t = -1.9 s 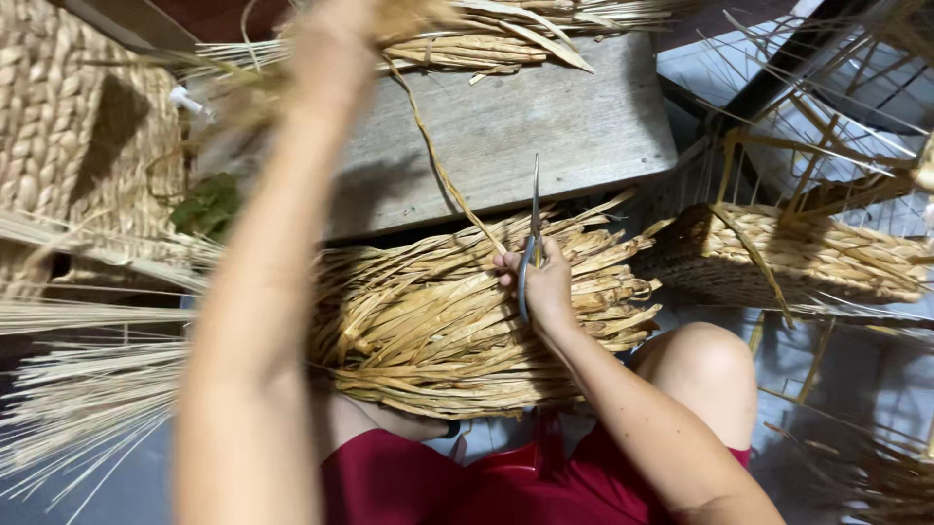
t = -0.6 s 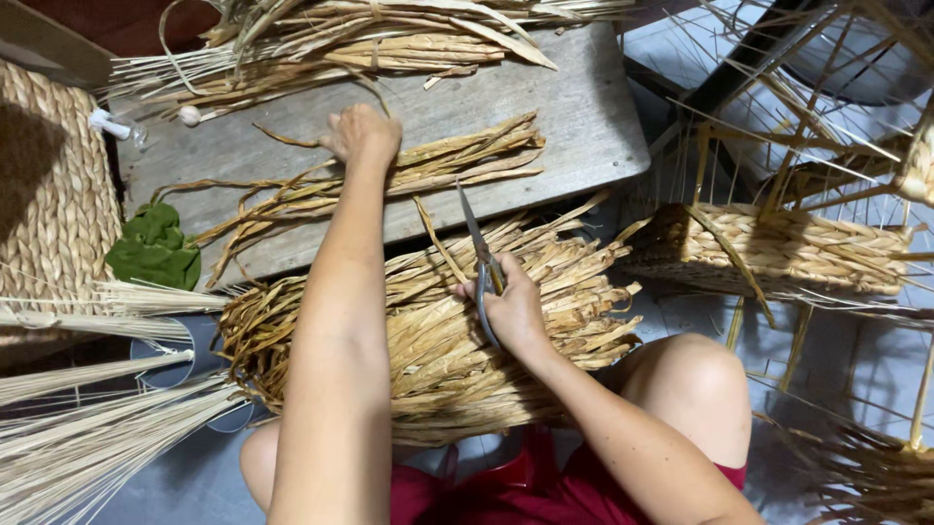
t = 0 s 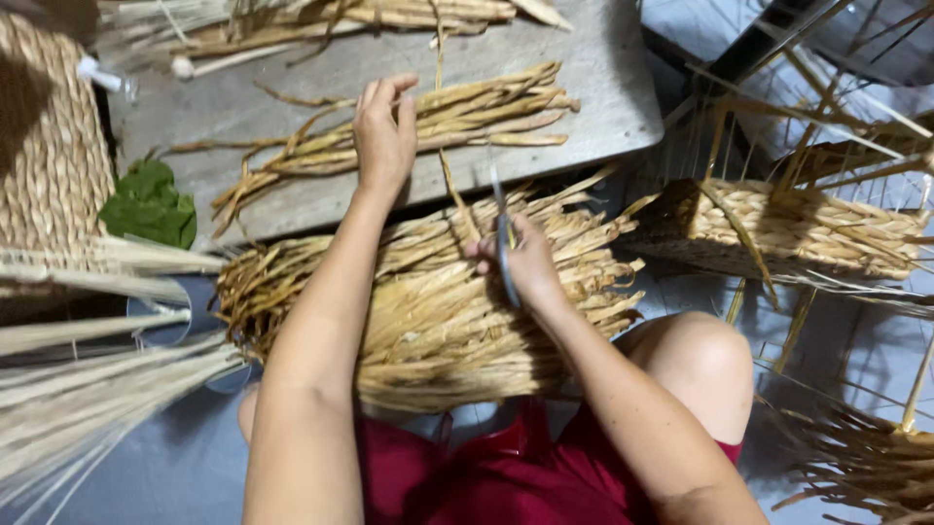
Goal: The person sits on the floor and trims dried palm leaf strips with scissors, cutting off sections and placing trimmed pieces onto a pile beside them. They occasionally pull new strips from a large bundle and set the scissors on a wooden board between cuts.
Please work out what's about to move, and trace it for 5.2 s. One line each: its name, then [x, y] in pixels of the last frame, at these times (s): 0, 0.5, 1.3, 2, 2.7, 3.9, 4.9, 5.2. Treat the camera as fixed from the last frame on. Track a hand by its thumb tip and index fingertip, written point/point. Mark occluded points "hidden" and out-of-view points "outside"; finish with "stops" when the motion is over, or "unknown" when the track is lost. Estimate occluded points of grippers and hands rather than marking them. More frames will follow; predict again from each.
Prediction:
metal scissors: [504, 233] [549, 184] [744, 207] [743, 218] [728, 193] [600, 301] [504, 391] [475, 431]
thin dried leaf strip: [444, 160] [481, 199] stops
bunch of long dried leaf strips: hidden hidden hidden hidden [209, 486] [291, 467] outside [421, 458]
left hand: [411, 98]/[413, 82] [429, 346]/[438, 335] [421, 376]/[415, 357] [399, 338]/[391, 329] [218, 483]/[229, 471] [203, 496]/[226, 480] outside [435, 461]/[435, 421]
right hand: [481, 239]/[489, 229] [523, 199]/[539, 184] [746, 168]/[735, 150] [754, 173]/[735, 162] [684, 183]/[696, 157] [563, 336]/[566, 312] [447, 421]/[464, 390] [442, 448]/[453, 419]

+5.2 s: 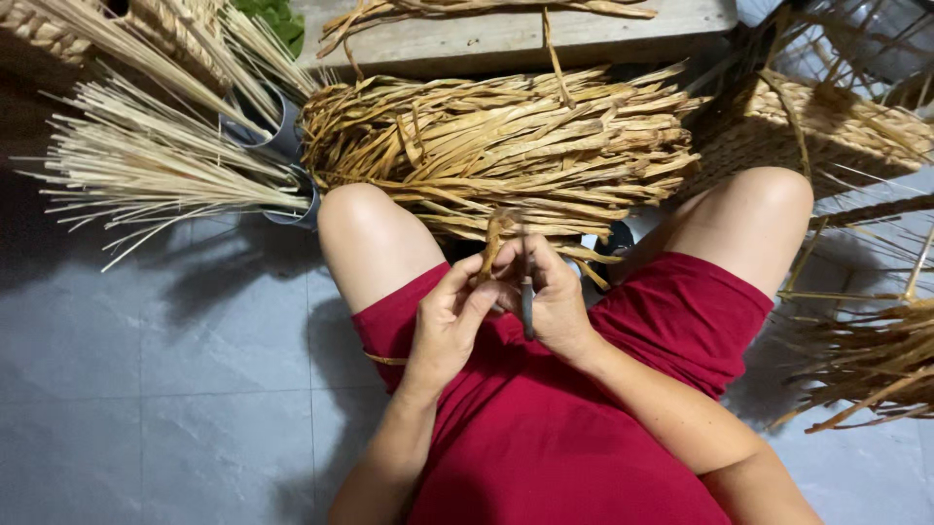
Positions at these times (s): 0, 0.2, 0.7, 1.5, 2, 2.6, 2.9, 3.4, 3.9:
metal scissors: [525, 274] [527, 269] [592, 224] [565, 306] [589, 302] [631, 267] [629, 268] [613, 278] [614, 288]
bunch of long dried leaf strips: [474, 289] [471, 286] [481, 308] [468, 310] [461, 305] [458, 260] [463, 254] [498, 236] [510, 250]
left hand: [491, 286]/[494, 255] [488, 274]/[495, 259] [507, 302]/[518, 296] [493, 304]/[502, 289] [498, 293]/[502, 286] [572, 200]/[567, 181] [579, 191]/[572, 181] [562, 223]/[565, 207] [565, 254]/[564, 241]
right hand: [492, 287]/[507, 261] [503, 287]/[516, 257] [537, 253]/[568, 213] [569, 363]/[550, 291] [582, 342]/[568, 305] [623, 275]/[602, 256] [620, 277]/[599, 258] [592, 306]/[594, 266] [593, 318]/[593, 286]

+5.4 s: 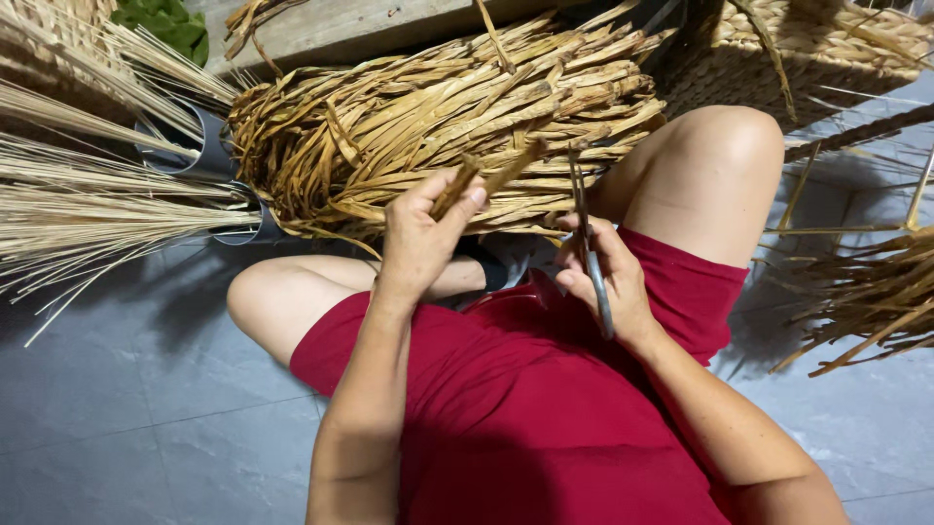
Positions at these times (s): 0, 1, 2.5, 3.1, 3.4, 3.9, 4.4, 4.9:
metal scissors: [585, 236] [506, 222] [683, 185] [546, 231] [528, 223] [519, 221] [546, 220] [683, 190]
bunch of long dried leaf strips: [438, 211] [444, 217] [455, 238] [444, 199] [460, 206] [465, 207] [471, 208] [463, 239]
left hand: [478, 193]/[477, 185] [472, 213]/[488, 214] [526, 225]/[523, 206] [472, 191]/[473, 184] [482, 203]/[488, 194] [483, 207]/[494, 201] [501, 199]/[506, 193] [537, 229]/[531, 217]
right hand: [557, 274]/[565, 224] [480, 270]/[507, 196] [658, 194]/[659, 168] [519, 251]/[535, 200] [501, 251]/[516, 198] [489, 253]/[508, 203] [518, 241]/[530, 214] [663, 206]/[658, 173]

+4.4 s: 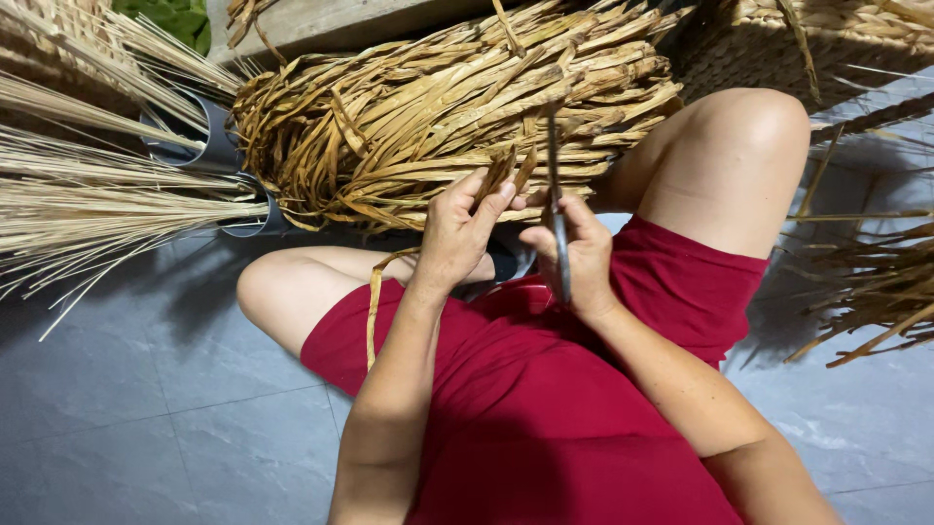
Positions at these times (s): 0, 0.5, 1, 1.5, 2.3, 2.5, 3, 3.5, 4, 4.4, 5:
metal scissors: [556, 209] [699, 175] [683, 173] [601, 208] [529, 211] [533, 213] [651, 192] [692, 181] [662, 180] [543, 207] [545, 205]
bunch of long dried leaf strips: [479, 197] [471, 228] [469, 227] [442, 194] [472, 212] [476, 213] [476, 192] [476, 220] [490, 179] [457, 198] [492, 216]
left hand: [509, 187]/[515, 181] [545, 218]/[539, 205] [532, 217]/[532, 210] [475, 187]/[478, 178] [498, 207]/[499, 212] [503, 205]/[500, 203] [507, 186]/[489, 179] [536, 195]/[544, 171] [522, 170]/[513, 162] [488, 193]/[486, 192] [518, 208]/[513, 183]
right hand: [527, 230]/[540, 202] [678, 193]/[673, 158] [665, 184]/[657, 157] [564, 215]/[582, 173] [499, 243]/[526, 193] [501, 245]/[525, 199] [614, 204]/[623, 177] [668, 192]/[668, 161] [624, 192]/[632, 162] [515, 239]/[542, 186] [512, 238]/[538, 189]

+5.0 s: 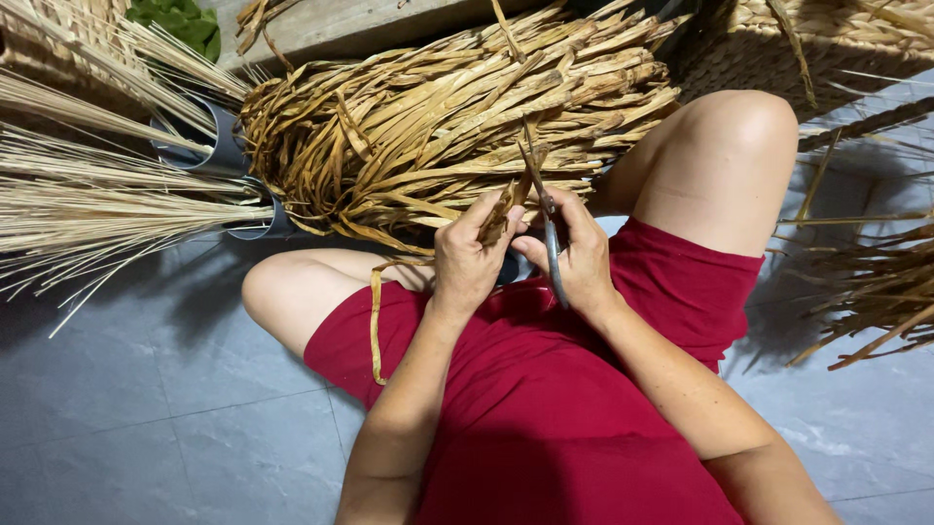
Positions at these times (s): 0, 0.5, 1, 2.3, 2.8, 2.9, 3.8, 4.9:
metal scissors: [546, 209] [620, 204] [692, 187] [550, 200] [554, 206] [557, 205] [606, 192] [538, 190]
bunch of long dried leaf strips: [493, 219] [499, 215] [478, 212] [496, 210] [505, 211] [506, 211] [499, 125] [489, 193]
left hand: [520, 211]/[514, 187] [505, 209]/[515, 182] [526, 181]/[537, 163] [519, 204]/[506, 195] [531, 210]/[520, 192] [531, 208]/[520, 193] [499, 143]/[495, 115] [512, 190]/[499, 178]
right hand: [513, 241]/[539, 193] [582, 215]/[596, 194] [665, 196]/[665, 169] [517, 230]/[544, 183] [524, 229]/[544, 197] [528, 225]/[542, 201] [584, 194]/[581, 182] [509, 211]/[528, 184]

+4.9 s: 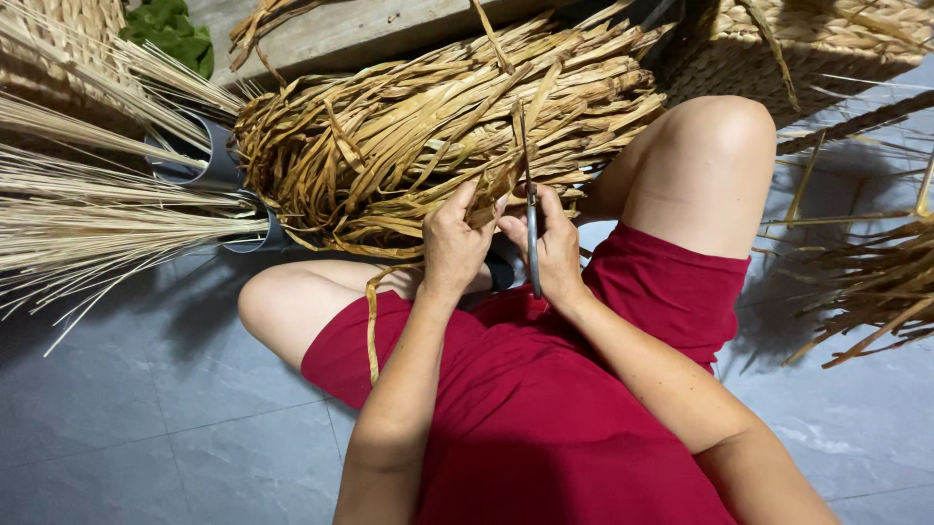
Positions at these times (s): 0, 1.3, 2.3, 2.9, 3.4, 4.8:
metal scissors: [530, 197] [615, 188] [524, 200] [517, 201] [503, 214] [583, 175]
bunch of long dried leaf strips: [482, 201] [493, 181] [452, 170] [469, 177] [353, 158] [474, 165]
left hand: [503, 198]/[491, 186] [493, 199]/[494, 178] [483, 176]/[476, 169] [493, 190]/[487, 180] [399, 150]/[400, 139] [505, 169]/[501, 149]
right hand: [502, 218]/[520, 191] [595, 188]/[590, 177] [498, 221]/[515, 191] [492, 221]/[506, 196] [484, 229]/[500, 206] [563, 185]/[567, 167]

